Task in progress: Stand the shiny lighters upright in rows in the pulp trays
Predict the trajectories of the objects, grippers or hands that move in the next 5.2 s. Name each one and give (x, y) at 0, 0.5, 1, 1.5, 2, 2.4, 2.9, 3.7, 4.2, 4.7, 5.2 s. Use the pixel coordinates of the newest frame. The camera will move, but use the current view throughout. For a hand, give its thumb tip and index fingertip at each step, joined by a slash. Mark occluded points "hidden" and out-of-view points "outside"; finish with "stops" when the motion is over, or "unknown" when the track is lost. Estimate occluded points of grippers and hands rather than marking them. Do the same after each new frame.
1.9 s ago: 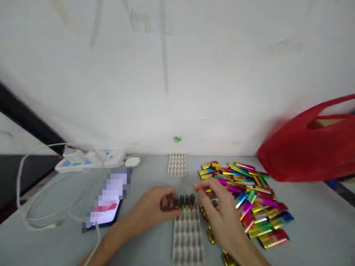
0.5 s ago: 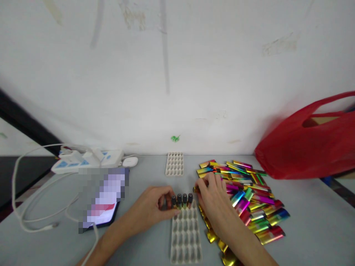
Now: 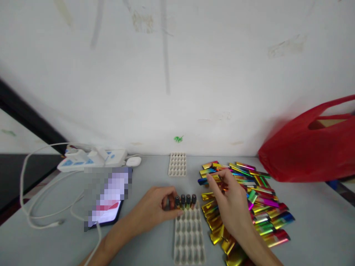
blue and gold lighter: (208, 180) (203, 177) (204, 183) (207, 185) (210, 192) (209, 190) (211, 195) (208, 196) (208, 197) (205, 192) (200, 197)
right hand: (208, 174)/(211, 180) (206, 177)/(209, 180) (202, 184)/(196, 180) (203, 190)/(198, 184) (207, 176)/(212, 203) (206, 176)/(206, 200) (206, 180)/(210, 206) (203, 184)/(208, 208) (203, 185)/(209, 208) (205, 180)/(198, 191) (200, 182)/(195, 188)

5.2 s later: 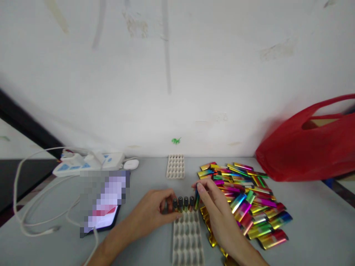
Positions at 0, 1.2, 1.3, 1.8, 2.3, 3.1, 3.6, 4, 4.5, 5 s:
large pulp tray: (187, 236) (187, 236) (188, 236) (187, 233) (186, 222) stops
blue and gold lighter: (197, 199) (196, 202) (196, 202) (198, 201) (194, 193) stops
gold and silver lighter: hidden (208, 197) (209, 195) (210, 176) (214, 180) (215, 186) (212, 187) (211, 191) (203, 196) (204, 198)
left hand: (180, 215)/(173, 211) (180, 220)/(174, 211) (179, 218)/(175, 211) (180, 210)/(172, 212) (178, 202)/(169, 208) stops
right hand: (198, 184)/(193, 190) (207, 197)/(206, 196) (208, 197)/(208, 196) (205, 180)/(208, 179) (216, 170)/(218, 177) (214, 172)/(207, 186) (211, 174)/(212, 202) (207, 179)/(215, 203) (202, 183)/(207, 210) (199, 186)/(207, 211)

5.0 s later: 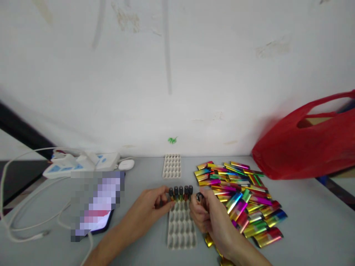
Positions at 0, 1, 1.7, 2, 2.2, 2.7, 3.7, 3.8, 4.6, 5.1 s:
gold and silver lighter: (200, 199) (197, 201) (198, 198) (199, 197) (190, 201) (179, 205) (176, 203) (175, 202) (172, 205) (171, 203)
left hand: (174, 203)/(166, 209) (174, 203)/(166, 209) (175, 203)/(166, 209) (175, 203)/(166, 209) (175, 202)/(166, 210) (177, 214)/(170, 210) stops
right hand: (195, 187)/(203, 213) (192, 191)/(201, 216) (194, 188)/(200, 213) (199, 188)/(192, 207) (191, 199)/(186, 209) (177, 210)/(174, 202) (178, 213)/(170, 194) (179, 212)/(170, 194) (186, 214)/(168, 198) (196, 198)/(187, 188)

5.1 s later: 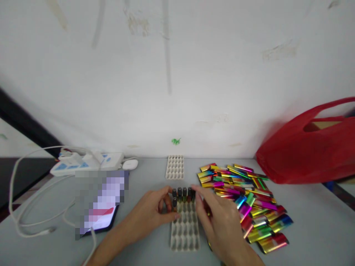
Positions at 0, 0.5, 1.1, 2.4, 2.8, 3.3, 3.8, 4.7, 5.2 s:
red and gold lighter: hidden (210, 186) (207, 186) (209, 188) (206, 201) (200, 205) (197, 209) stops
right hand: (199, 198)/(191, 188) (218, 191)/(208, 185) (203, 183)/(206, 182) (216, 176)/(203, 198) (203, 184)/(202, 209) (202, 187)/(202, 223) (192, 196)/(199, 219) stops

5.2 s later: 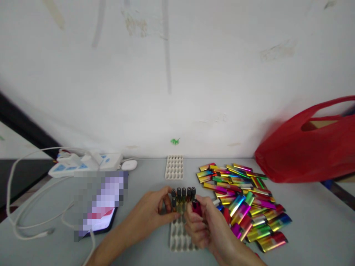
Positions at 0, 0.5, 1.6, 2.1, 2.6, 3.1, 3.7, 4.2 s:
large pulp tray: (184, 224) (184, 223) (184, 223) (184, 225) (184, 223) (184, 224) (184, 216) (184, 219)
red and gold lighter: (197, 209) (194, 208) (180, 207) (179, 203) (179, 203) (179, 203) (178, 198) (178, 198)
magenta and gold lighter: hidden hidden (212, 186) (212, 186) (213, 187) (209, 179) (212, 185) (205, 201)
right hand: (191, 196)/(199, 219) (193, 192)/(190, 217) (178, 217)/(177, 206) (189, 206)/(185, 197) (214, 190)/(213, 190) (206, 183)/(205, 179) (210, 177)/(208, 186) (203, 185)/(207, 216)

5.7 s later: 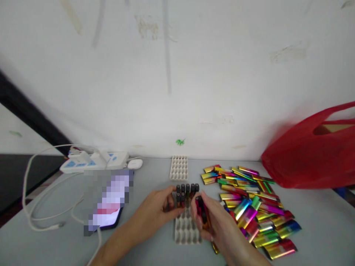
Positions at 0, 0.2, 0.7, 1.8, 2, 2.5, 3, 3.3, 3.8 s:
magenta and gold lighter: (202, 211) (201, 214) (205, 208) (197, 211) (197, 213) (192, 204) (191, 202) stops
left hand: (185, 209)/(179, 206) (185, 210)/(180, 206) (185, 210)/(178, 207) (184, 209)/(179, 207) (187, 207)/(178, 207) (185, 210)/(179, 207) (185, 210)/(179, 206) (183, 209)/(181, 174) (185, 209)/(187, 178)
right hand: (198, 190)/(194, 218) (198, 191)/(193, 217) (201, 192)/(203, 222) (195, 196)/(186, 216) (194, 203)/(183, 215) (187, 211)/(187, 203) (187, 209)/(186, 200) stops

